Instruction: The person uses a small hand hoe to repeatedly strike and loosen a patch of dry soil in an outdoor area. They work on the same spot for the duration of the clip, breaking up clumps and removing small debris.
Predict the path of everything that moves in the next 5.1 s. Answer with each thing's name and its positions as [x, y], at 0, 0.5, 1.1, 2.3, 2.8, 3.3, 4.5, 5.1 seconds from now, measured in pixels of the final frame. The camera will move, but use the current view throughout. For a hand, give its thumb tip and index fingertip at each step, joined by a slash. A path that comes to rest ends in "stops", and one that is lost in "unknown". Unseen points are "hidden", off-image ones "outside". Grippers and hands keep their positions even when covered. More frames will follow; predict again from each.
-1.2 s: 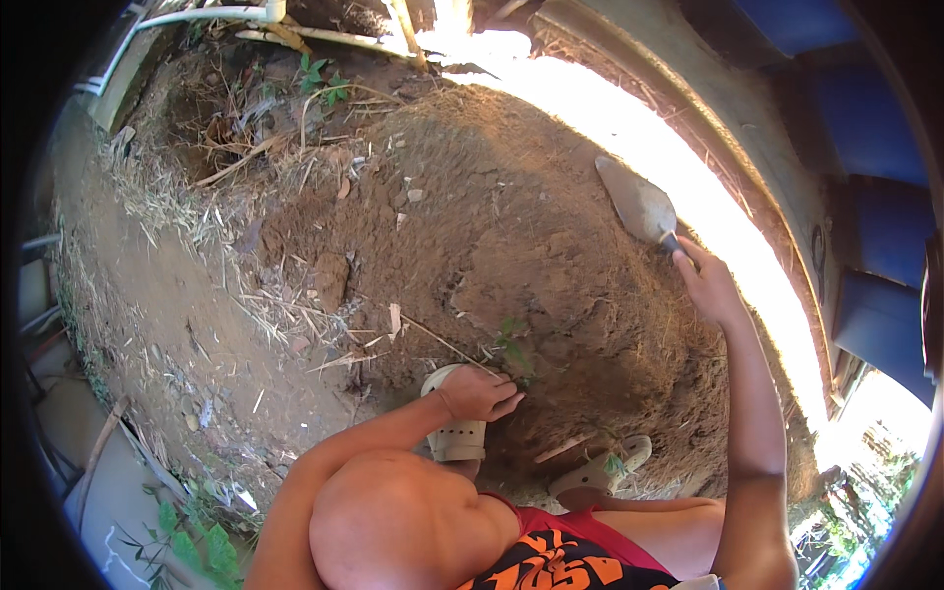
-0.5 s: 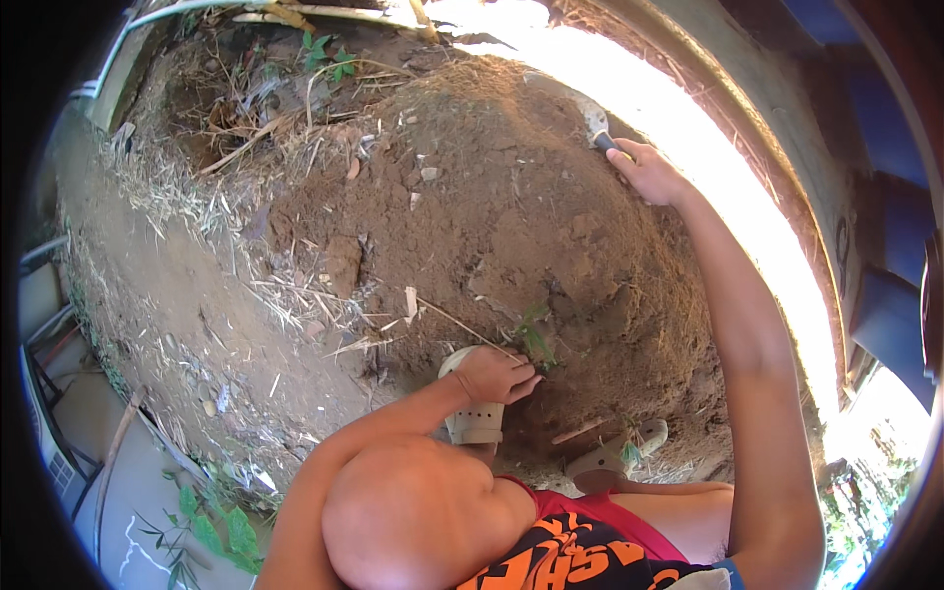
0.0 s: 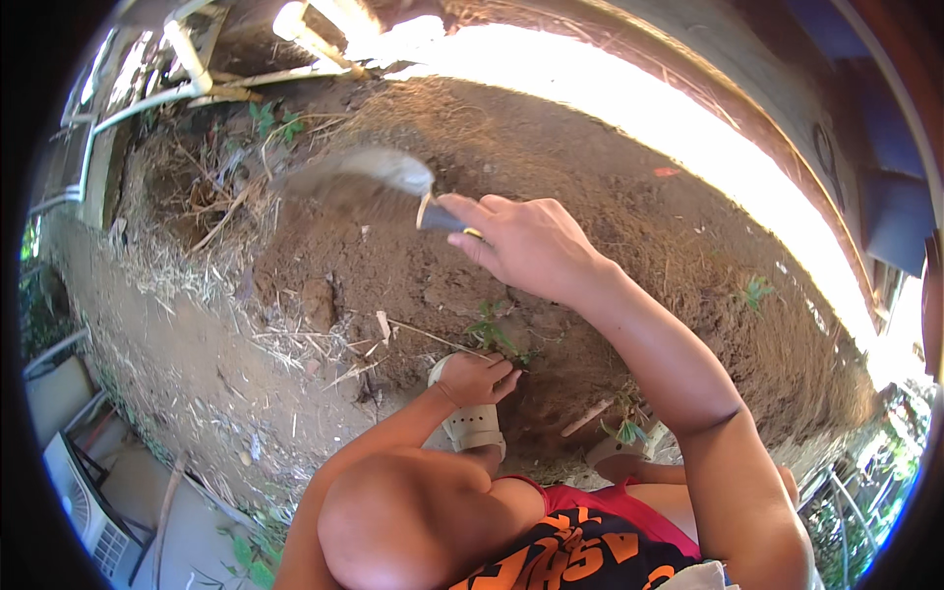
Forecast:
metal hand trowel with dark handle: [395, 173] [672, 187] [619, 148] [551, 141] [546, 111] [550, 121] [669, 158] [627, 156]
right hand: [470, 222]/[462, 200] [704, 223]/[703, 213] [632, 185]/[641, 170] [579, 206]/[585, 176] [556, 137]/[562, 128] [567, 144]/[588, 163] [689, 201]/[702, 188] [634, 191]/[649, 194]

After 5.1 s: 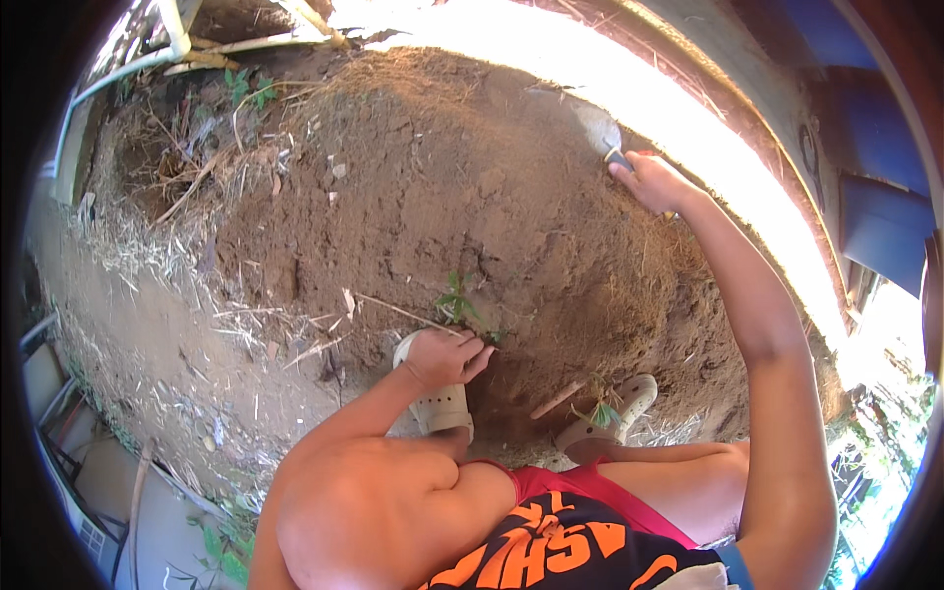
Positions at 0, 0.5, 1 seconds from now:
metal hand trowel with dark handle: [603, 134] [592, 134] [451, 185]
left hand: [489, 351]/[468, 355] [492, 347]/[470, 350] [448, 359]/[440, 354]
right hand: [609, 168]/[624, 173] [598, 161]/[621, 194] [494, 250]/[511, 233]

